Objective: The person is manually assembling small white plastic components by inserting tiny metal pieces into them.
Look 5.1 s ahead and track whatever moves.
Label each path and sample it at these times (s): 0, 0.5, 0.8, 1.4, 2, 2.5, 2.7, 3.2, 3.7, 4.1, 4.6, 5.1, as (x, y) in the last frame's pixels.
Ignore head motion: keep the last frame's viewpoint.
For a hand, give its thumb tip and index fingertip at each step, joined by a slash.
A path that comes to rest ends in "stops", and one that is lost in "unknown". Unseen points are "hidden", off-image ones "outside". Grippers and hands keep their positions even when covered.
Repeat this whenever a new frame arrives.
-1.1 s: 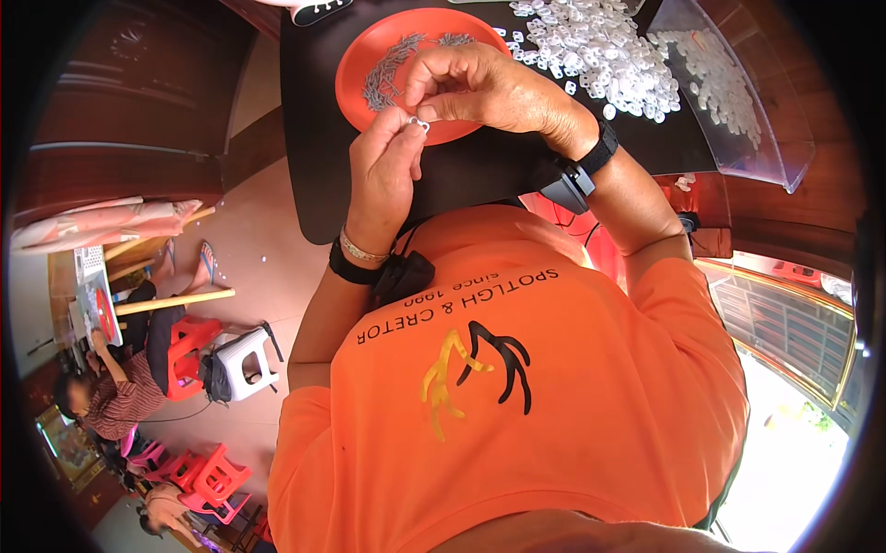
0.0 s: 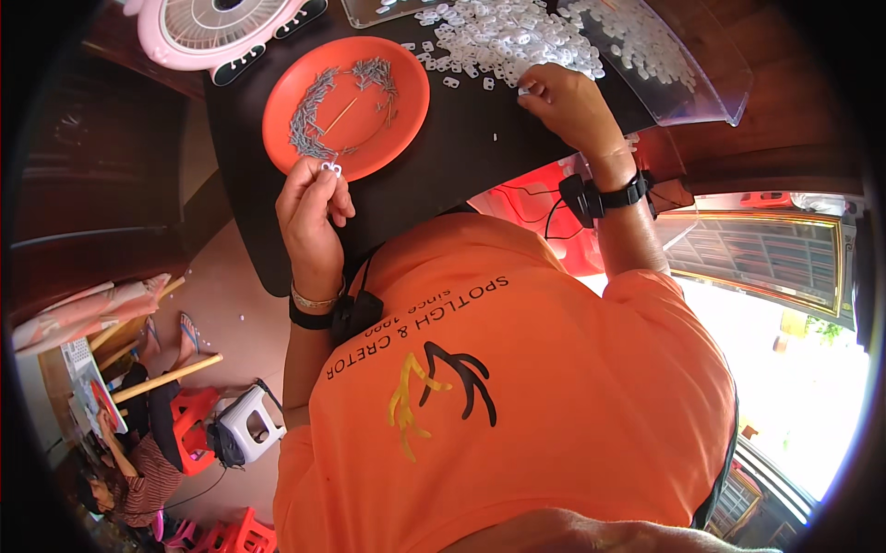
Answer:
small white plastic piece with metal pin: (331, 169) (333, 171) (338, 170) (364, 174) (341, 172) (347, 169) (342, 168) (349, 172) (350, 173) (354, 187) hidden hidden
small white plastic piece: (525, 91) (518, 106) (513, 104) (373, 156) (349, 147) (344, 157) (344, 160) (351, 167) (351, 170) (354, 184) hidden hidden
left hand: (324, 171)/(334, 187) (326, 173)/(338, 185) (332, 172)/(345, 183) (356, 174)/(374, 179) (334, 172)/(346, 192) (340, 169)/(353, 188) (337, 170)/(352, 180) (335, 166)/(357, 169) (328, 169)/(355, 174) (325, 183)/(356, 194) (249, 285)/(264, 280) (330, 326)/(339, 333)
right hand: (525, 97)/(528, 88) (524, 106)/(515, 97) (513, 112)/(509, 102) (382, 154)/(381, 145) (368, 144)/(352, 136) (361, 155)/(349, 146) (359, 169)/(348, 156) (361, 192)/(351, 163) (354, 185)/(349, 167) (365, 190)/(358, 177) (677, 55)/(677, 29) (534, 266)/(531, 267)

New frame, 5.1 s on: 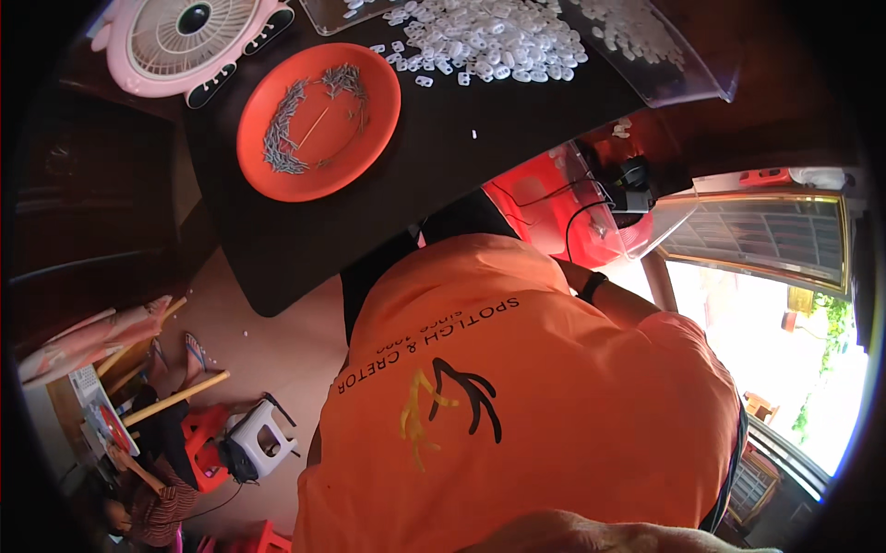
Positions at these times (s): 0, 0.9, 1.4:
left hand: (331, 340)/(341, 346) (339, 312)/(352, 315) (282, 321)/(295, 307)
right hand: (532, 266)/(529, 267) (520, 246)/(508, 261) (534, 209)/(523, 201)

